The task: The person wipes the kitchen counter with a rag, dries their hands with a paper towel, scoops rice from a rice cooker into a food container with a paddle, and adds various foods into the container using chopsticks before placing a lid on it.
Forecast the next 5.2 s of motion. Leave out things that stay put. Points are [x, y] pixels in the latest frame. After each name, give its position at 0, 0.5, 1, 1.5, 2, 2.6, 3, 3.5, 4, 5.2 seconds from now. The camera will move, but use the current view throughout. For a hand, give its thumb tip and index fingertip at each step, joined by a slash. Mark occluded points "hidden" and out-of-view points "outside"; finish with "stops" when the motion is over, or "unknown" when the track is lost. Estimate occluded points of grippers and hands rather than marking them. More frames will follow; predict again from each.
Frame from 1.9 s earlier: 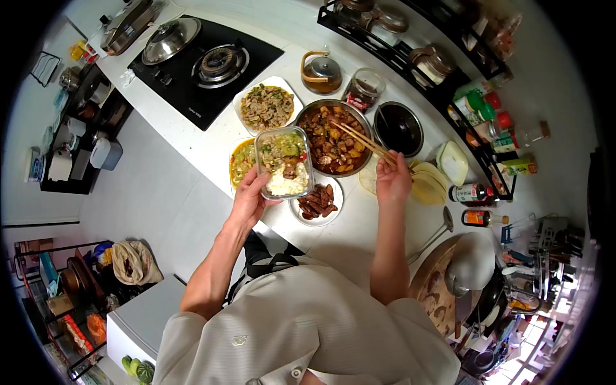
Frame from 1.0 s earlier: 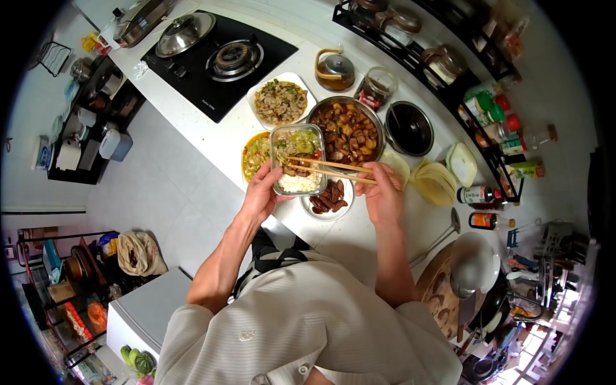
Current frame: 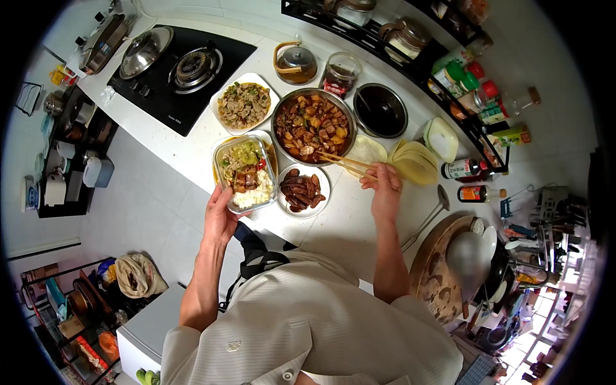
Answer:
glass food container: [245, 174] [252, 173] [267, 165] [275, 157] [271, 159] [269, 162] [271, 160] [281, 156] [284, 161] [250, 168]
pair of wooden chopsticks: [354, 166] [370, 148] [370, 147] [339, 170] [335, 172] [365, 153] [373, 153] [342, 153] [321, 154] [353, 148]
braised pork chunk: [240, 182] [247, 181] [260, 174] [269, 165] [264, 168] [262, 169] [264, 168] [275, 165] [278, 171] [245, 177]
round golden potato piece: hidden [342, 133] [342, 130] [290, 163] [287, 163] [285, 167] [288, 165] [299, 163] [301, 169] [269, 174]
oblong golden potato piece: hidden hidden hidden hidden hidden [339, 139] [341, 134] [294, 137] [265, 141] [231, 153]
left hand: [230, 188]/[234, 175] [237, 188]/[240, 174] [251, 178]/[255, 165] [258, 169]/[263, 157] [255, 171]/[261, 159] [252, 173]/[257, 161] [254, 172]/[259, 159] [264, 166]/[268, 153] [267, 173]/[266, 157] [234, 183]/[237, 169]
right hand: [383, 166]/[373, 164] [390, 152]/[382, 150] [393, 150]/[386, 150] [371, 160]/[361, 162] [371, 168]/[359, 168] [379, 153]/[371, 153] [394, 156]/[387, 155] [377, 153]/[366, 150] [345, 151]/[335, 146] [373, 145]/[367, 145]

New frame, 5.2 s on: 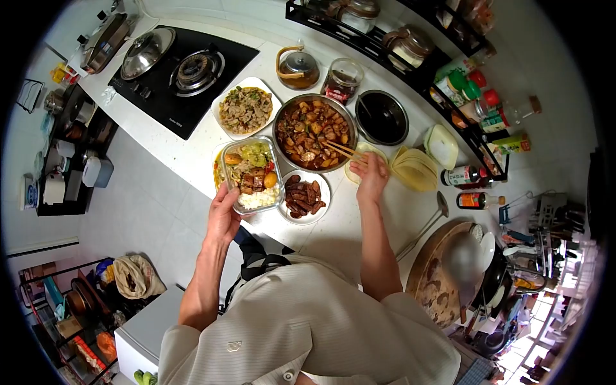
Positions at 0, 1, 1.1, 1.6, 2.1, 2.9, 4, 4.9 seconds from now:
glass food container: [252, 174] [272, 155] [271, 156] [268, 162] [251, 174] [237, 191] [249, 183] [250, 180]
pair of wooden chopsticks: [354, 155] [318, 181] [313, 182] [308, 188] [350, 194] [337, 218] [307, 210] [306, 211]
braised pork chunk: [246, 183] [267, 164] [265, 165] [262, 170] [245, 182] [232, 199] hidden hidden
round golden potato piece: [270, 180] [290, 161] [289, 161] [285, 167] [268, 176] [254, 192] [268, 186] [269, 181]
oblong golden potato piece: [233, 159] [252, 139] [251, 139] [248, 145] [230, 157] [215, 177] [227, 169] [229, 167]
braised pork chunk: hidden [269, 180] [265, 181] [260, 189] [247, 198] [235, 216] [248, 210] hidden
dark red cured meat slice: hidden hidden hidden hidden hidden [304, 211] [252, 205] [253, 205]
left hand: [236, 189]/[239, 175] [255, 167]/[260, 155] [254, 168]/[259, 156] [250, 174]/[256, 161] [234, 186]/[239, 174] [222, 205]/[227, 192] [234, 199]/[238, 184] [234, 194]/[239, 183]
right hand: [374, 153]/[368, 153] [354, 168]/[343, 170] [346, 172]/[336, 174] [338, 179]/[327, 179] [381, 189]/[370, 188] [355, 210]/[347, 212] [351, 200]/[337, 202] [346, 205]/[331, 206]

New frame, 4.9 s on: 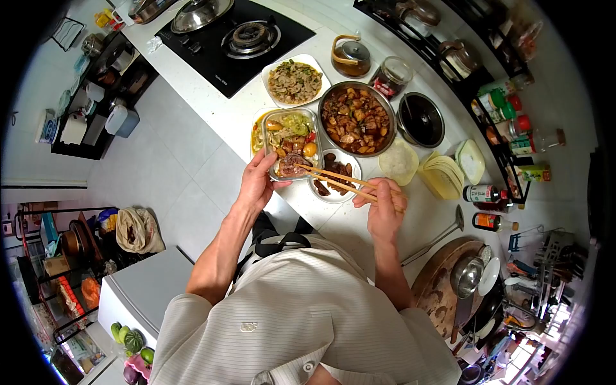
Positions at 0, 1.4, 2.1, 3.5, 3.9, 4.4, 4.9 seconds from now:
glass food container: [292, 143] [294, 147] [302, 151] [234, 170] [228, 173] [164, 168] [113, 160]
pair of wooden chopsticks: [345, 182] [342, 155] [337, 142] [357, 177] stops
round golden potato piece: [310, 149] [313, 154] [319, 159] [252, 171] [246, 175] [177, 171] [121, 158]
oblong golden potato piece: [274, 126] [277, 126] [284, 127] [214, 155] [206, 158] [151, 155] [102, 153]
dark red cured meat slice: [294, 165] [296, 168] [302, 173] [241, 190] [233, 195] [169, 188] [117, 175]
left hand: [273, 153]/[279, 145] [276, 156]/[281, 143] [282, 160]/[283, 144] [219, 185]/[221, 172] [211, 188]/[215, 174] [150, 182]/[155, 168] [103, 174]/[109, 163]
right hand: [384, 184]/[369, 183] [380, 157]/[370, 155] [379, 146]/[366, 142] [358, 199]/[351, 189] [362, 197]/[357, 189] [237, 182]/[235, 171] [111, 149]/[117, 137]

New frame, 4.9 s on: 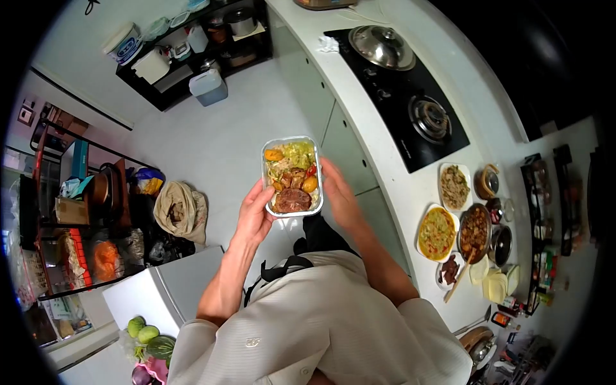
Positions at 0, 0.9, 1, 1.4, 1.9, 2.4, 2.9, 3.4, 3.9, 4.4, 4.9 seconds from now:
glass food container: [292, 176] [246, 53] [247, 47] [252, 26] [260, 19] [267, 15] [289, 18] [303, 24] stops
white paper towel: [327, 44] [324, 46] [325, 48] [274, 16] [283, 25] [308, 29] [341, 28] stops
round golden potato piece: [310, 184] [259, 57] [259, 51] [262, 31] [268, 22] [274, 19] [293, 23] [309, 28] hidden hidden hidden
oblong golden potato piece: [273, 155] [233, 40] [235, 34] [246, 15] [256, 9] [263, 5] [285, 10] [299, 16] hidden hidden hidden
dark red cured meat slice: [293, 200] [247, 59] [247, 52] [247, 31] [254, 23] [261, 17] [285, 22] [299, 27] [299, 28] hidden hidden
left hand: [271, 187]/[275, 172] [231, 60]/[235, 59] [232, 54]/[236, 52] [238, 30]/[244, 28] [246, 18]/[254, 21] [254, 14]/[261, 18] [277, 17]/[283, 19] [292, 21]/[296, 25] [290, 21]/[294, 26] [284, 19]/[287, 24] [181, 25]/[181, 16]
right hand: [328, 177]/[321, 157] [320, 52]/[320, 46] [319, 49]/[318, 47] [272, 13]/[272, 13] [272, 20]/[272, 18] [299, 16]/[299, 13] [318, 24]/[321, 18] [326, 23]/[328, 19] [321, 20]/[322, 17] [288, 2]/[289, 2] [233, 12]/[234, 12]

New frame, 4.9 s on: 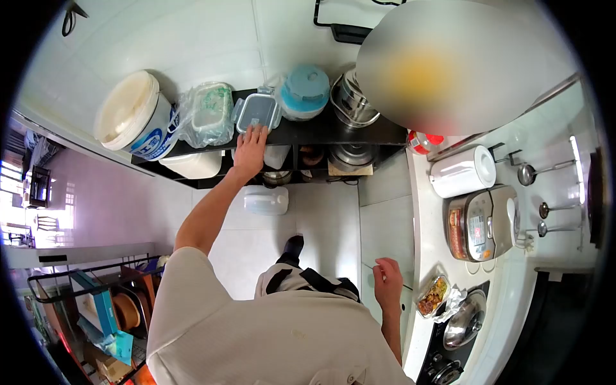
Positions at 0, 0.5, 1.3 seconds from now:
clear snap-on container lid: [257, 113] [254, 128] [420, 305]
left hand: [260, 151]/[266, 128] [258, 149]/[267, 133] [424, 289]/[431, 276]
right hand: [377, 268]/[378, 261] [366, 257]/[367, 249] [427, 316]/[427, 314]

